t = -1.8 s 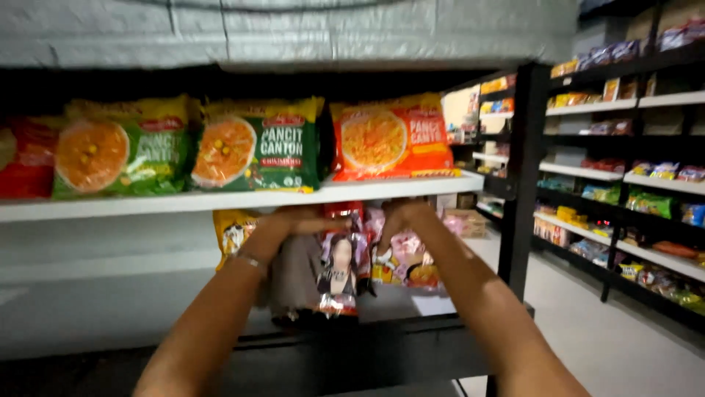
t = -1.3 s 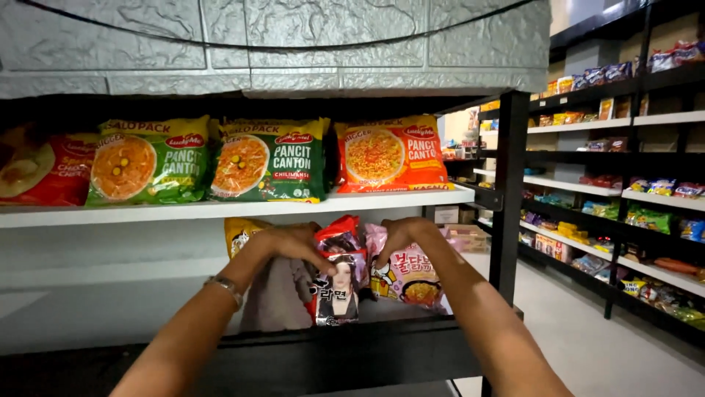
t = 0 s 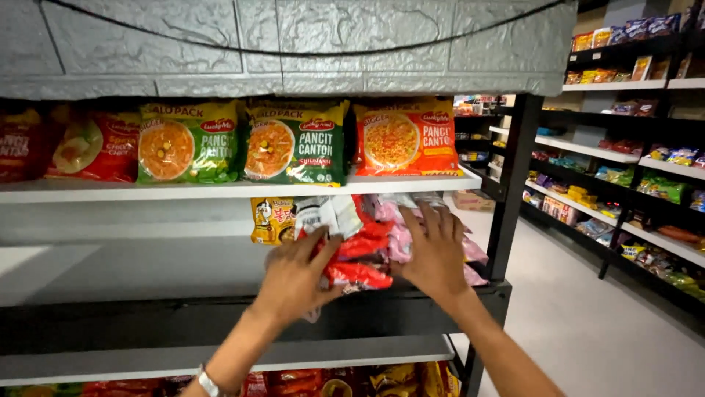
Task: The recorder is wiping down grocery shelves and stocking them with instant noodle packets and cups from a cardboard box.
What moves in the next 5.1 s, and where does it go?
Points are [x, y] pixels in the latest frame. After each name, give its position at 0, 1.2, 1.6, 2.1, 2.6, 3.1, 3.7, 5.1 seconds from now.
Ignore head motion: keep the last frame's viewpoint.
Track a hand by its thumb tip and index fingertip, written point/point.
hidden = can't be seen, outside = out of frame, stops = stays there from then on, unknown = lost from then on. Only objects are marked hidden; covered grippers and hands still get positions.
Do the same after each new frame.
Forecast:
gray cleaning cloth: [312, 309] outside hidden hidden outside outside outside hidden
bunch of pink noodle packets: [424, 237] outside outside hidden outside outside outside outside
bunch of red and black noodle packets: [355, 251] [348, 281] stops
left hand: [342, 289]/[339, 238] outside unknown
right hand: [395, 263]/[402, 207] outside unknown

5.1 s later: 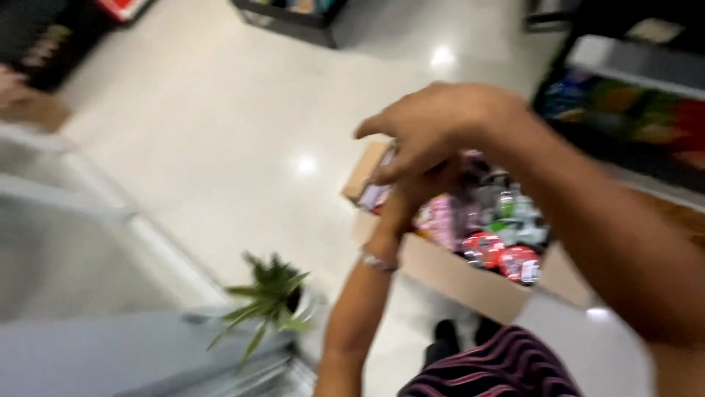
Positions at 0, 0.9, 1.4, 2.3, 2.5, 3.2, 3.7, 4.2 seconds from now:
gray cleaning cloth: [467, 204] [384, 260] [384, 259] outside outside outside outside outside
left hand: [391, 183]/[383, 173] [407, 199]/[408, 179] [363, 180]/[363, 187] outside outside outside outside outside
right hand: [383, 192]/[363, 141] [456, 162]/[403, 152] [434, 159]/[394, 163] outside outside outside outside outside

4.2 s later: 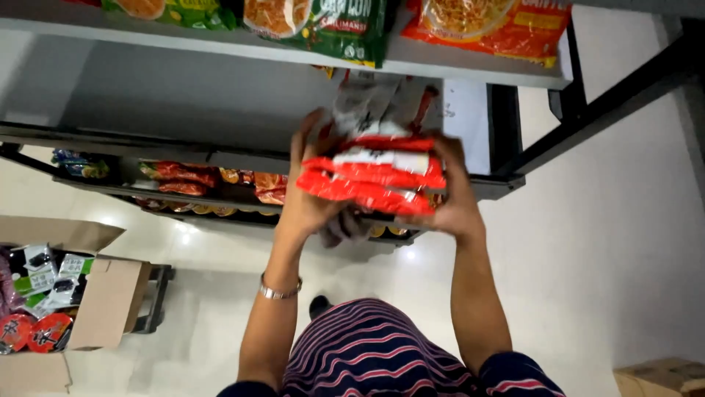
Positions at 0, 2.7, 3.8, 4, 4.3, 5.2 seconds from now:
gray cleaning cloth: [345, 228] [252, 244] outside outside outside outside
bunch of red and black noodle packets: [372, 176] [219, 178] [18, 373] outside outside outside
single red noodle packet: [374, 105] [285, 87] [138, 335] [93, 325] [40, 331] [44, 307]
yellow noodle packet: [325, 71] [279, 41] [122, 298] [75, 294] [25, 304] [40, 272]
left hand: [362, 188]/[331, 121] [210, 233]/[205, 210] outside outside outside outside
right hand: [394, 214]/[432, 139] [304, 78]/[310, 78] [123, 327]/[136, 321] [76, 318]/[88, 312] [12, 324]/[23, 317] [31, 275]/[45, 264]

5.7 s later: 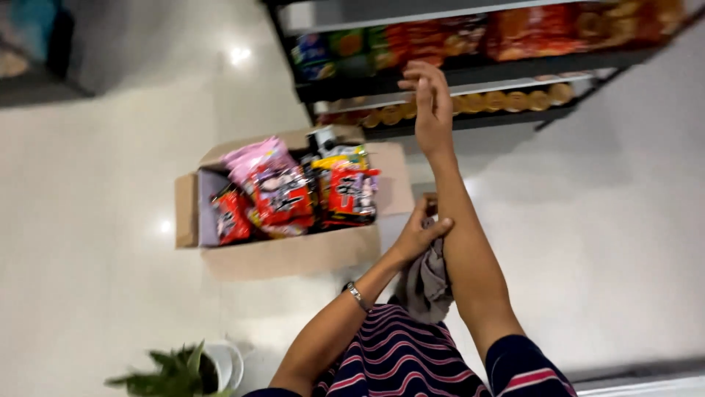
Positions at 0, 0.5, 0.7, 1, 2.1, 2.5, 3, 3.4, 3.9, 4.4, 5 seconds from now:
gray cleaning cloth: [426, 281] [553, 278] [583, 259] [615, 209] outside outside outside outside outside outside outside
left hand: [447, 219]/[444, 202] [612, 237]/[596, 216] [669, 225]/[641, 217] outside/[690, 167] outside outside outside outside outside outside outside
right hand: [425, 81]/[410, 71] [626, 52]/[602, 48] [701, 35]/[676, 33] outside outside outside outside outside outside outside outside

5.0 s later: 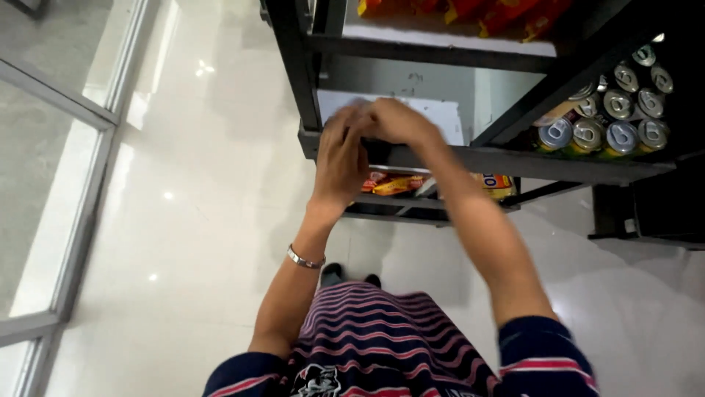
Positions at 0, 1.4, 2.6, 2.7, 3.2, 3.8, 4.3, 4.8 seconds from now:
gray cleaning cloth: [361, 116] [376, 141] [239, 91] [253, 74] [350, 57] [356, 59] [402, 106] [405, 5]
left hand: [356, 148]/[364, 121] [298, 203]/[282, 171] [147, 137]/[170, 109] [166, 118]/[191, 93] [259, 25]/[279, 18] outside outside outside
right hand: [372, 130]/[367, 123] [384, 158]/[399, 137] [236, 102]/[256, 95] [247, 87]/[267, 79] [346, 53]/[368, 35] [335, 47]/[371, 71] [390, 74]/[426, 100] outside

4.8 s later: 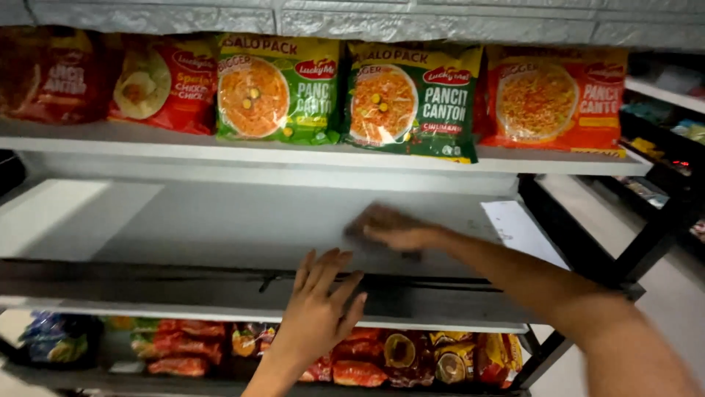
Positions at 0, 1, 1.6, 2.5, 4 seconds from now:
gray cleaning cloth: [380, 226] [446, 262] [227, 250] [212, 242] [98, 245]
left hand: [362, 296]/[360, 275] [361, 299]/[349, 249] [150, 256]/[160, 242] [75, 241]/[84, 226] outside
right hand: [370, 233]/[365, 222] [443, 272]/[425, 251] [221, 257]/[235, 238] [199, 248]/[206, 239] [103, 264]/[92, 256]

